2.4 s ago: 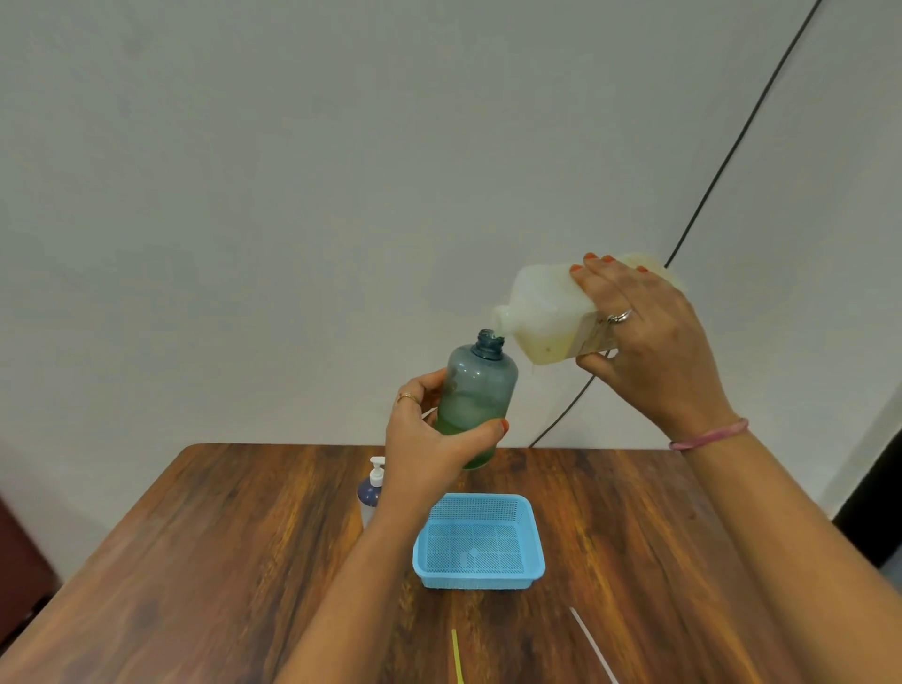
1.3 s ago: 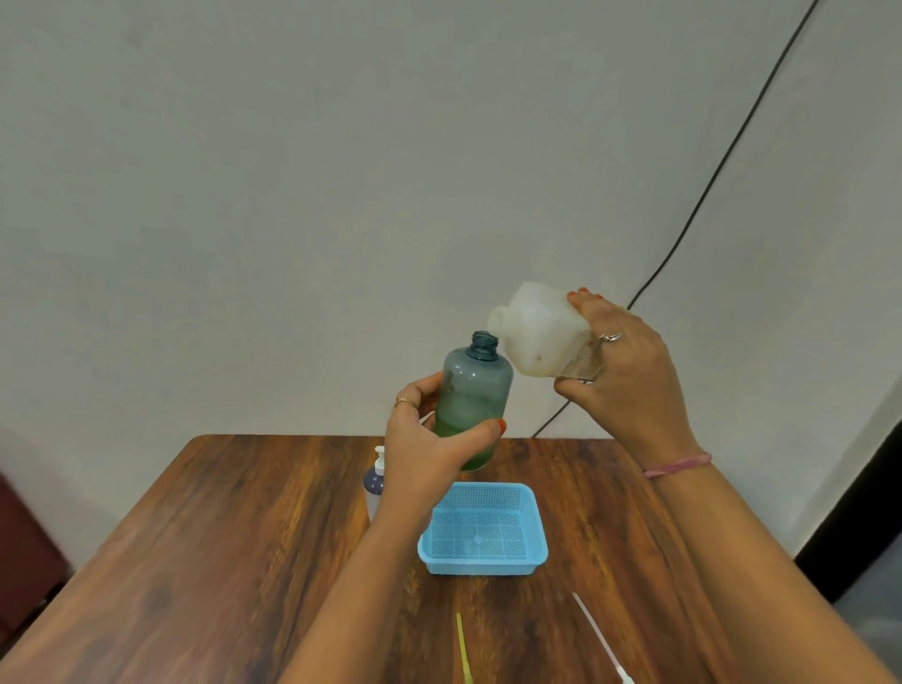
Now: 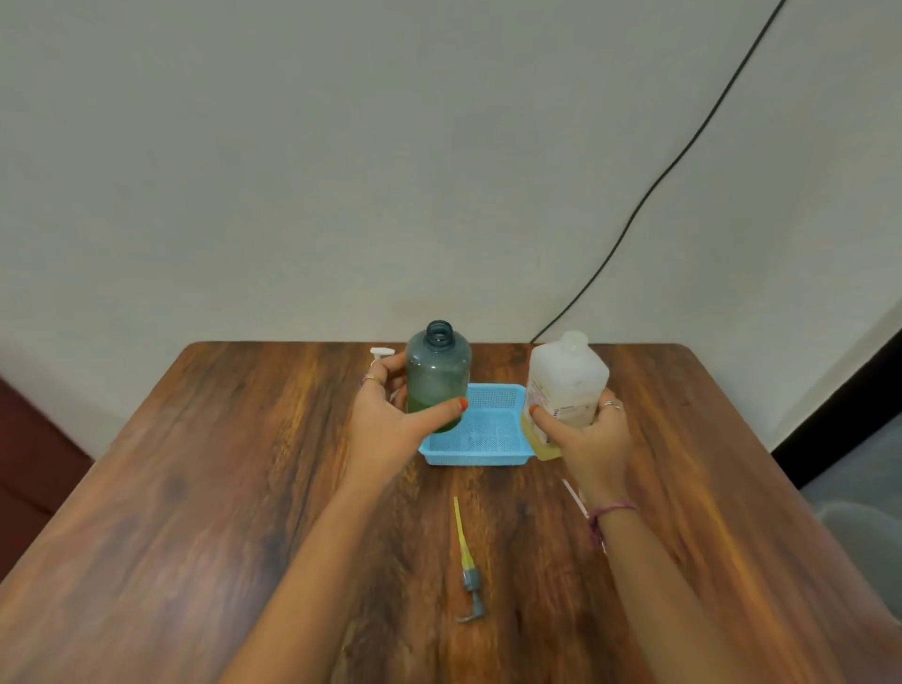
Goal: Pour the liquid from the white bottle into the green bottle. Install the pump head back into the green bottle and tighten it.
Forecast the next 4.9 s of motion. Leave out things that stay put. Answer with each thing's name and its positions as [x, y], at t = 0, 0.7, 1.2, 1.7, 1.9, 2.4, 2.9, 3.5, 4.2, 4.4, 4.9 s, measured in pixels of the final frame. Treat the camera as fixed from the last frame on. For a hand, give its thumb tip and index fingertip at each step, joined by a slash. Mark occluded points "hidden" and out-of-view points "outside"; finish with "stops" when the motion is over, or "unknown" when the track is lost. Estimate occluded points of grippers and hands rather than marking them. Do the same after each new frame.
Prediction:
translucent green bottle: [438, 377] [410, 488] [407, 524] [405, 534] [407, 533] [411, 533] [410, 500] [454, 376] [480, 309] [489, 304] [496, 300]
square white bottle: [564, 394] [536, 491] [539, 507] stops
dark green pump head with yellow tube: [471, 575] [471, 575] [471, 575] [471, 575] [468, 580] [474, 564] [481, 490] [565, 264] [605, 93] [568, 129] [533, 193]
left hand: [462, 409]/[419, 361] [429, 520]/[396, 475] [423, 552]/[393, 511] [426, 579]/[382, 520] [427, 574]/[385, 516] [423, 571]/[399, 523] [426, 544]/[397, 491] [470, 429]/[434, 374] [497, 370]/[457, 312] [505, 365]/[464, 305] [513, 360]/[471, 301]
right hand: [533, 409]/[571, 390] [510, 505]/[552, 484] [512, 524]/[555, 500] [474, 606]/[506, 568] [457, 625]/[461, 573] [459, 610]/[459, 567] [474, 548]/[470, 507] [594, 264]/[586, 242] [647, 19]/[658, 7] [591, 71]/[596, 47] [544, 152]/[550, 127]

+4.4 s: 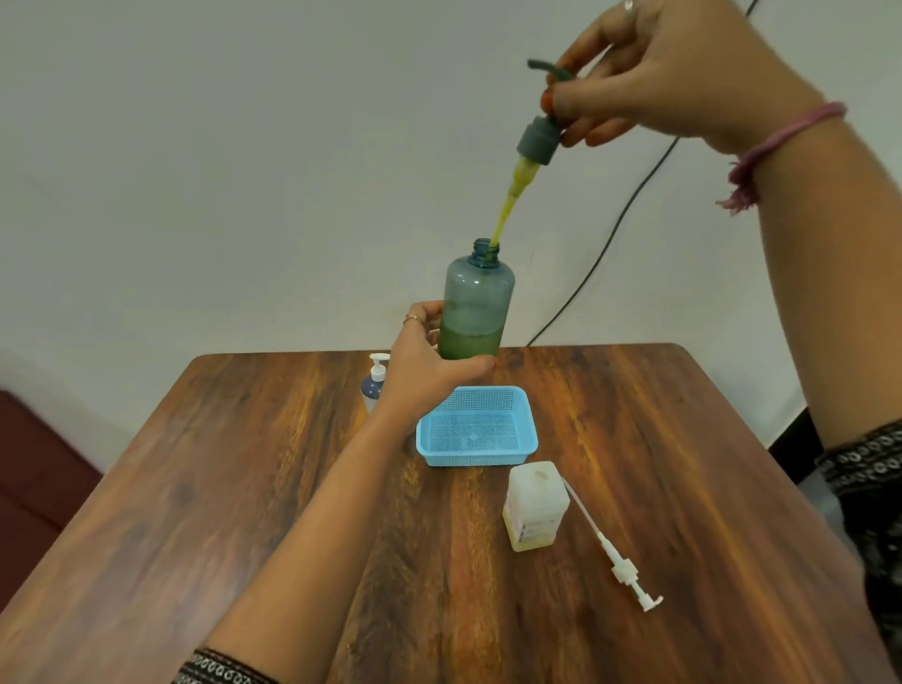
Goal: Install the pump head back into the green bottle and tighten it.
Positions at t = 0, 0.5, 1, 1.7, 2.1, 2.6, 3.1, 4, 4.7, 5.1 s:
translucent green bottle: [476, 305] [482, 301] [492, 303] [492, 306] [494, 313] [496, 313] [494, 311] [498, 319] [482, 319] [487, 325]
dark green pump head with yellow tube: [537, 142] [510, 200] [505, 234] [502, 234] [510, 244] [517, 240] [508, 239] [514, 249] [493, 249] [496, 252]
left hand: [492, 360]/[453, 306] [500, 356]/[459, 302] [510, 354]/[470, 299] [512, 356]/[470, 307] [513, 363]/[471, 311] [516, 363]/[470, 311] [514, 364]/[470, 314] [518, 375]/[475, 324] [506, 368]/[459, 322] [510, 379]/[464, 332]
right hand: [550, 93]/[556, 71] [515, 164]/[521, 141] [507, 203]/[509, 183] [497, 260]/[504, 231] [481, 275]/[490, 229] [496, 261]/[497, 227] [501, 253]/[494, 220] [477, 270]/[472, 234] [476, 265]/[477, 239] [479, 268]/[466, 252]

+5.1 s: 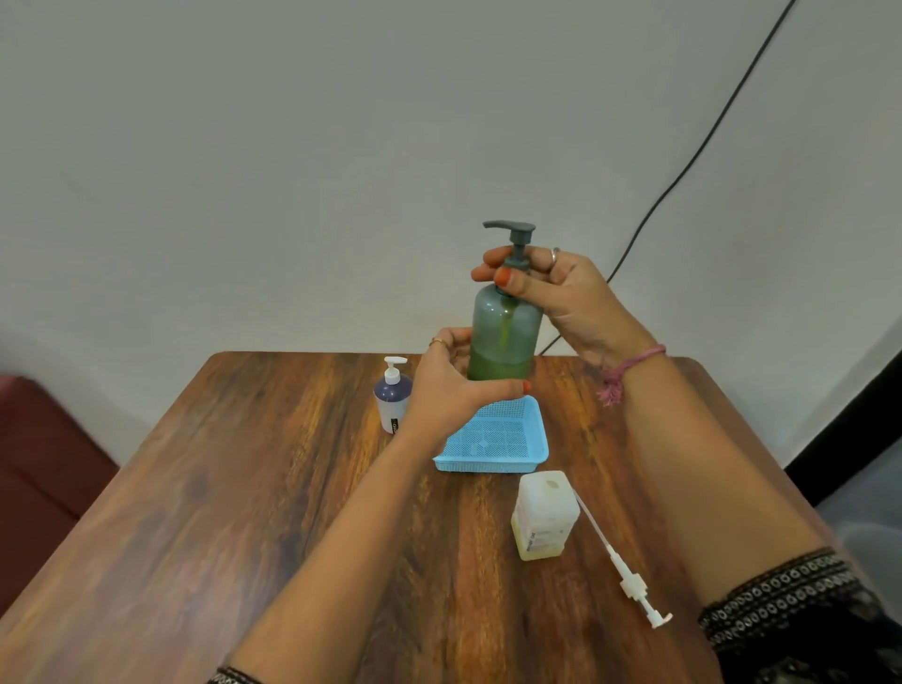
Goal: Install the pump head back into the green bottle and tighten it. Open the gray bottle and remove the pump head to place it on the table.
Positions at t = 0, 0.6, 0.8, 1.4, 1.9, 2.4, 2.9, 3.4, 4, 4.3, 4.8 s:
translucent green bottle: [505, 333] [500, 337] [498, 339] [484, 349] [471, 371] [463, 416] [461, 423] [461, 435] stops
dark green pump head with yellow tube: [516, 261] [515, 267] [514, 271] [492, 292] [474, 334] [464, 383] [461, 392] [457, 390] [457, 390] [457, 390] hidden
gray bottle with black label: [393, 403] [393, 403] [393, 403] [393, 403] [393, 403] [393, 403] [393, 403] [393, 403] [395, 401] [388, 393] [422, 379]
white pump head with clear tube: [392, 374] [392, 374] [392, 374] [392, 374] [392, 374] [392, 374] [392, 374] [392, 374] [392, 375] [386, 357] [423, 326]
left hand: [526, 387]/[481, 338] [525, 391]/[478, 345] [524, 393]/[476, 347] [503, 396]/[459, 352] [479, 398]/[456, 366] [468, 430]/[456, 419] [469, 437]/[450, 427] [409, 414]/[399, 410] [411, 404]/[376, 379] [408, 388]/[370, 363] [448, 376]/[405, 341]
right hand: [499, 276]/[487, 260] [491, 277]/[490, 263] [487, 279]/[489, 266] [476, 372]/[493, 327] [465, 390]/[477, 354] [468, 421]/[471, 401] [465, 429]/[467, 408] [490, 411]/[486, 383] [458, 353]/[454, 334] [438, 362]/[440, 345] [410, 339]/[428, 324]

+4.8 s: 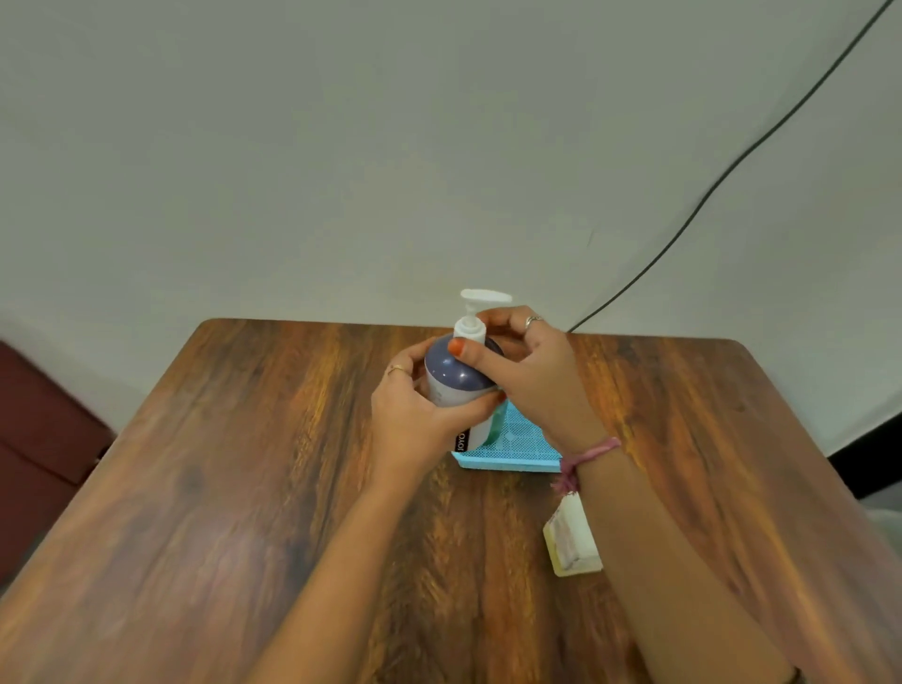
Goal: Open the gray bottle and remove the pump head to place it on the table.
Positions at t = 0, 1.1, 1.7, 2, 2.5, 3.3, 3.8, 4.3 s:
gray bottle with black label: [464, 391] [557, 368] [567, 376] [570, 378] [571, 378] [566, 375] [550, 383] [537, 388]
white pump head with clear tube: [471, 327] [599, 276] [622, 277] [644, 278] [639, 281] [689, 247] [791, 189] [837, 182]
left hand: [502, 394]/[442, 341] [605, 370]/[540, 300] [625, 379]/[561, 306] [630, 381]/[564, 306] [628, 382]/[561, 303] [620, 386]/[546, 304] [600, 396]/[530, 315] [586, 405]/[520, 324]
right hand: [454, 344]/[473, 320] [607, 288]/[604, 235] [573, 297]/[587, 236] [566, 284]/[625, 225] [614, 280]/[628, 222] [638, 254]/[672, 200] [752, 190]/[779, 147] [808, 184]/[812, 155]

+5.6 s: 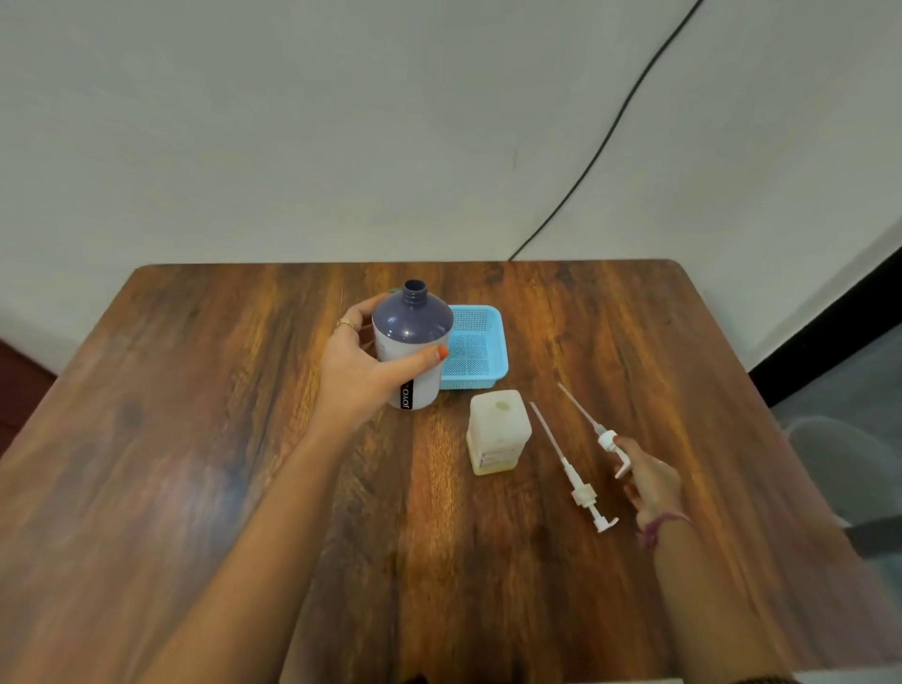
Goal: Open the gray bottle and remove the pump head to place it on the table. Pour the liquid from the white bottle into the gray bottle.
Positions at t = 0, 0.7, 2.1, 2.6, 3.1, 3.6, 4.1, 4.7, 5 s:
square white bottle: [498, 432] [498, 432] [492, 408] [497, 221] [484, 23] [482, 2] outside outside outside
gray bottle with black label: [413, 347] [409, 362] [376, 367] [367, 273] [352, 170] [348, 170] [347, 176] [352, 178] [354, 179]
white pump head with clear tube: [609, 440] [545, 494] [492, 540] stops
left hand: [441, 351]/[395, 300] [435, 369]/[391, 319] [405, 372]/[356, 319] [400, 269]/[341, 206] [397, 162]/[325, 78] [401, 161]/[318, 71] [396, 172]/[311, 78] stops
right hand: [611, 436]/[610, 445] [547, 483]/[550, 497] [484, 429]/[500, 373] [482, 245]/[500, 152] [467, 95]/outside [475, 89]/outside [478, 81]/outside [481, 69]/outside [481, 73]/outside

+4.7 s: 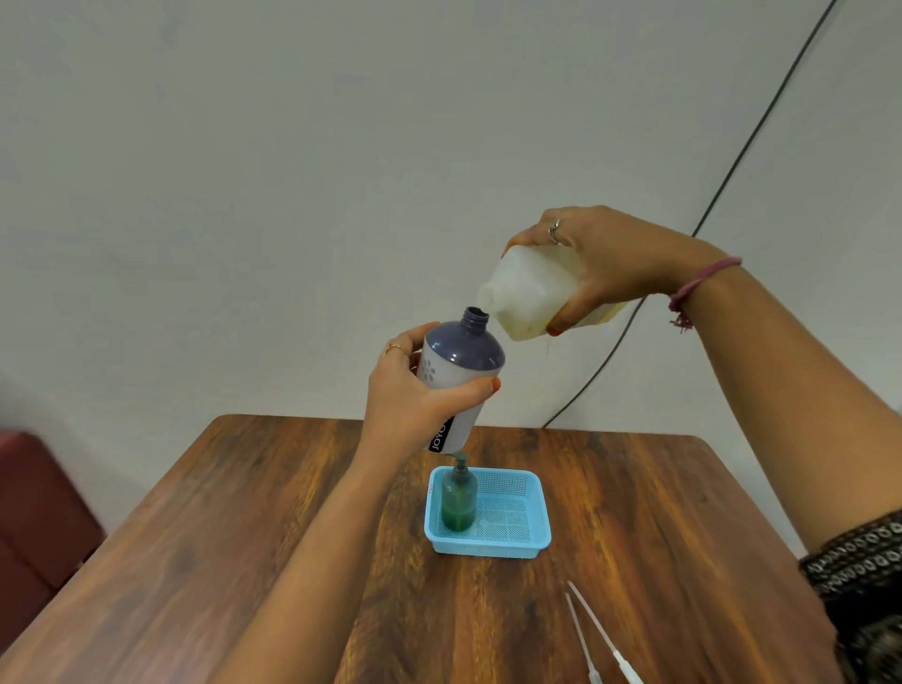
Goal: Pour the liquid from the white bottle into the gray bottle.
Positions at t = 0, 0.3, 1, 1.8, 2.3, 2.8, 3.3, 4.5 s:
right hand: [547, 326]/[506, 245] [546, 328]/[504, 247] [544, 326]/[496, 248] [541, 322]/[492, 245] [538, 323]/[489, 249] stops

